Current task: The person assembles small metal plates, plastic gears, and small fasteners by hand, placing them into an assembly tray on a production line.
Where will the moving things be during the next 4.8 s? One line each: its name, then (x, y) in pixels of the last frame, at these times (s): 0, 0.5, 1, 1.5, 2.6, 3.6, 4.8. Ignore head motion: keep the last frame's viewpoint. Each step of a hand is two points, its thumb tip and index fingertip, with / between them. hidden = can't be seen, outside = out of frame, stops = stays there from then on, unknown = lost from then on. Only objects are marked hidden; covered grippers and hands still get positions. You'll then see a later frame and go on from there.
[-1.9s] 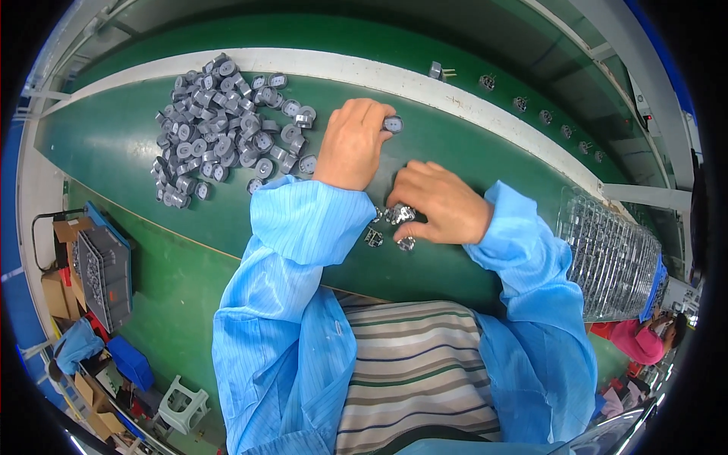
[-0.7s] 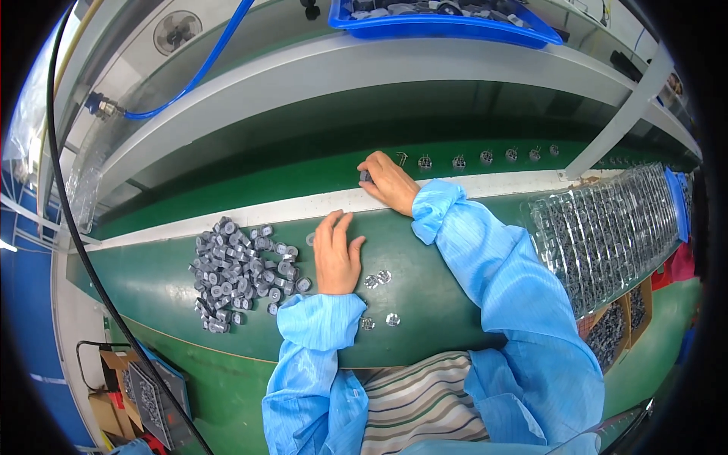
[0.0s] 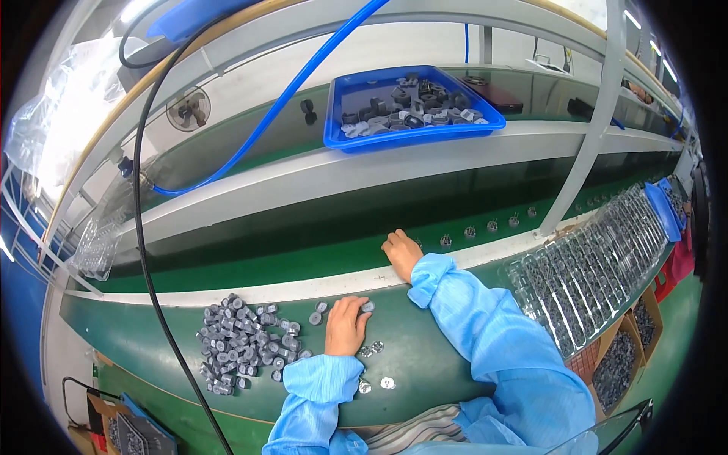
round metal plate with pins: hidden hidden (381, 296) (381, 301) (378, 308) (371, 312) (362, 312)
gray plastic cap: (367, 307) (372, 308) (368, 311) (365, 316) (350, 318) hidden (361, 312)
left hand: (371, 315)/(367, 296) (375, 313)/(371, 300) (372, 318)/(364, 299) (373, 320)/(365, 307) (362, 312)/(354, 303) (366, 319)/(350, 310) (371, 321)/(356, 294)
right hand: (391, 252)/(390, 248) (403, 243)/(398, 240) (380, 289)/(375, 287) (393, 247)/(391, 246) (382, 305)/(381, 300) (380, 308)/(379, 303) (370, 308)/(371, 303)

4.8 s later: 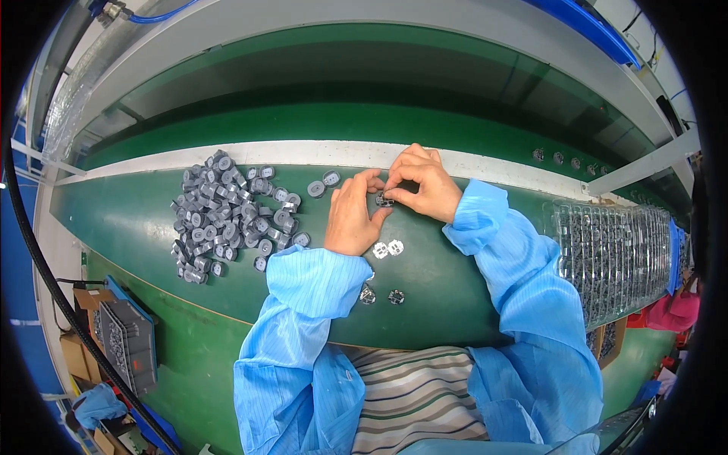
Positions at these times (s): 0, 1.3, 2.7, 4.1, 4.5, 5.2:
round metal plate with pins: (384, 200) hidden (505, 131) stops
round metal plate with pins: (434, 141) (434, 141) (381, 207) (471, 132) stops
round metal plate with pins: (396, 247) (396, 247) (396, 247) (384, 236) (391, 220) (404, 189)
round metal plate with pins: (380, 249) (380, 249) (380, 249) (380, 249) (366, 248) (388, 197)
round metal plate with pins: hidden hidden hidden (368, 272) (366, 272) (380, 218)
round metal plate with pins: (366, 296) (366, 296) (366, 296) (366, 296) (365, 296) (381, 232)
gray plastic cap: (394, 194) (394, 194) (371, 206) hidden hidden hidden
gray plastic cap: (331, 179) (331, 179) (331, 179) (353, 180) (329, 164) (349, 163)
gray plastic cap: (316, 189) (316, 189) (316, 189) hidden (317, 182) (338, 182)
left hand: (388, 212)/(379, 174) (373, 213)/(362, 191) (389, 217)/(378, 201) (353, 188)/(347, 171) (338, 174)/(322, 160) (361, 175)/(346, 157)
right hand: (392, 196)/(396, 191) (452, 146)/(450, 124) (387, 202)/(392, 197) (388, 246)/(384, 232) (375, 316)/(348, 279) (409, 187)/(398, 177)

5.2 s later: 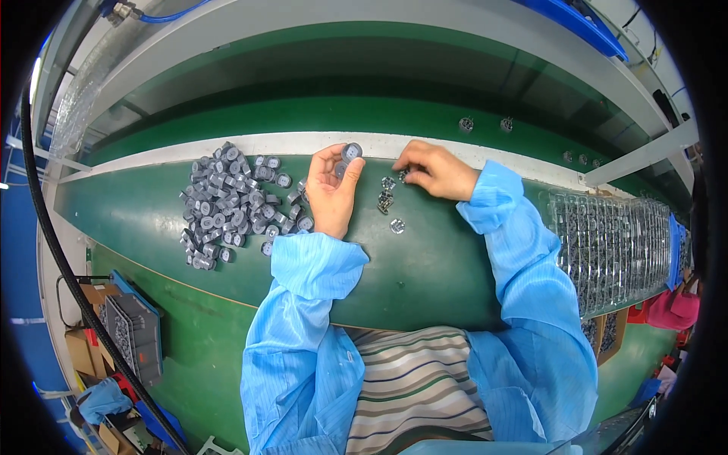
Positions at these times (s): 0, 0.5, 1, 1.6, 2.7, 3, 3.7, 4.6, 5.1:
round metal plate with pins: (403, 175) (394, 169) (380, 172) (500, 127) stops
round metal plate with pins: (388, 182) (388, 182) (388, 182) (388, 182) (375, 178) (379, 175) (390, 157) (472, 120) (472, 120)
gray plastic cap: (351, 152) (380, 174) (372, 182) hidden hidden hidden hidden hidden hidden
gray plastic cap: (341, 169) (361, 183) (362, 190) (350, 167) (370, 180) (375, 177) (389, 160) hidden hidden
left hand: (363, 164)/(348, 147) (383, 185)/(375, 164) (383, 188)/(377, 170) (356, 174)/(352, 143) (376, 187)/(369, 164) (382, 188)/(376, 164) (372, 187)/(358, 159) (353, 184)/(356, 165) (353, 186)/(356, 169)
right hand: (409, 176)/(398, 166) (396, 167)/(397, 162) (384, 175)/(386, 170) (412, 159)/(403, 151) (380, 170)/(385, 167) (386, 165)/(389, 160) (395, 159)/(392, 148) (511, 311)/(508, 282) (577, 375)/(560, 386)

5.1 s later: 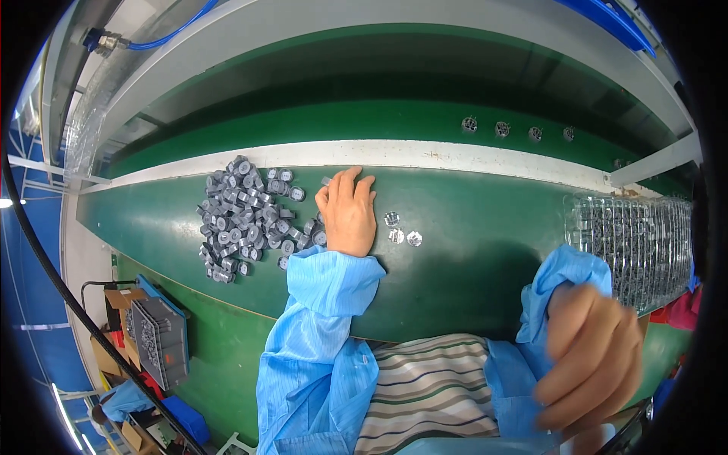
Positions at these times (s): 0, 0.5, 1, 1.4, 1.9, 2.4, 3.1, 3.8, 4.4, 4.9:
round metal plate with pins: (391, 218) (391, 218) (391, 218) (391, 218) (391, 218) (391, 218) (396, 205) (397, 198) (397, 209) (389, 198)
gray plastic cap: hidden hidden hidden hidden hidden hidden (342, 179) (390, 195) (374, 188) (385, 197)
gray plastic cap: hidden hidden hidden hidden hidden hidden (329, 170) (375, 196) (361, 196) (372, 203)
left hand: (369, 196)/(371, 178) (373, 191)/(374, 176) (369, 191)/(367, 174) (370, 193)/(369, 175) (368, 191)/(367, 175) (362, 191)/(348, 166) (346, 188)/(342, 171) (394, 199)/(384, 183) (385, 195)/(376, 175) (402, 206)/(392, 183)
right hand: (568, 430)/(553, 433) (650, 375)/(664, 360) (593, 445)/(613, 434) outside/(601, 444) unknown

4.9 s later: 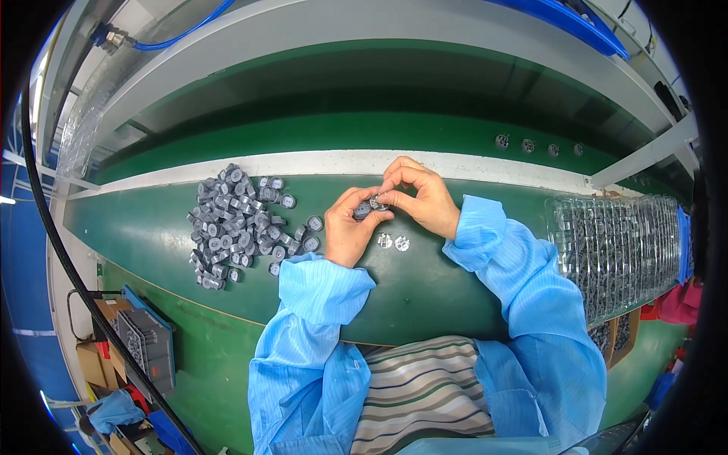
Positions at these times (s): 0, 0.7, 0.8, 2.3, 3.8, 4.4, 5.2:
round metal plate with pins: (379, 204) (376, 205) (377, 205) (497, 139) stops
round metal plate with pins: (384, 241) (384, 241) (384, 241) (386, 213) (443, 131) (493, 136) (493, 136)
round metal plate with pins: hidden hidden hidden (375, 218) (375, 218) (378, 214) (380, 202)
gray plastic cap: (362, 210) hidden hidden (362, 192) (442, 133) hidden hidden
gray plastic cap: hidden hidden hidden hidden hidden (339, 183) (371, 203)
left hand: (390, 213)/(381, 191) (386, 210)/(378, 190) (386, 210)/(378, 190) (370, 203)/(363, 177) (321, 195)/(301, 177) (357, 203)/(353, 178) (379, 208)/(375, 191)
right hand: (380, 200)/(385, 194) (384, 195)/(389, 191) (382, 198)/(385, 193) (395, 217)/(394, 202) (447, 131)/(448, 125) (383, 220)/(383, 213) (386, 198)/(391, 195)

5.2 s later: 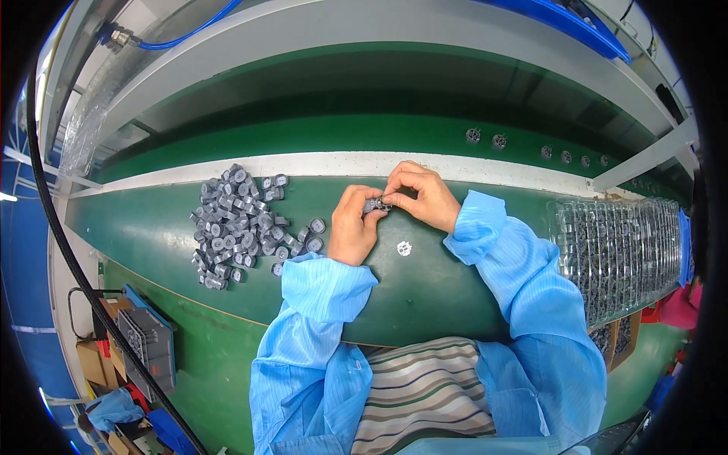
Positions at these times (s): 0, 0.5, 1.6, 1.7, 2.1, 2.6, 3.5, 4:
round metal plate with pins: (383, 204) (389, 196) (462, 139) stops
round metal plate with pins: (404, 248) (404, 248) (398, 205) (396, 206) (392, 207) (386, 208) (446, 138) (468, 137)
gray plastic cap: (366, 208) (376, 204) (363, 196) (366, 196) (373, 201) (381, 208) (444, 139) hidden
left hand: (382, 210)/(378, 193) (384, 208)/(382, 190) (377, 201)/(368, 181) (376, 201)/(369, 180) (381, 208)/(373, 189) (396, 214)/(383, 199) (397, 216)/(380, 195) outside
right hand: (388, 199)/(394, 196) (397, 189)/(395, 183) (406, 206)/(403, 203) (405, 204)/(403, 202) (394, 196)/(396, 187) (391, 205)/(394, 198) (446, 137)/(446, 128) (570, 269)/(570, 285)

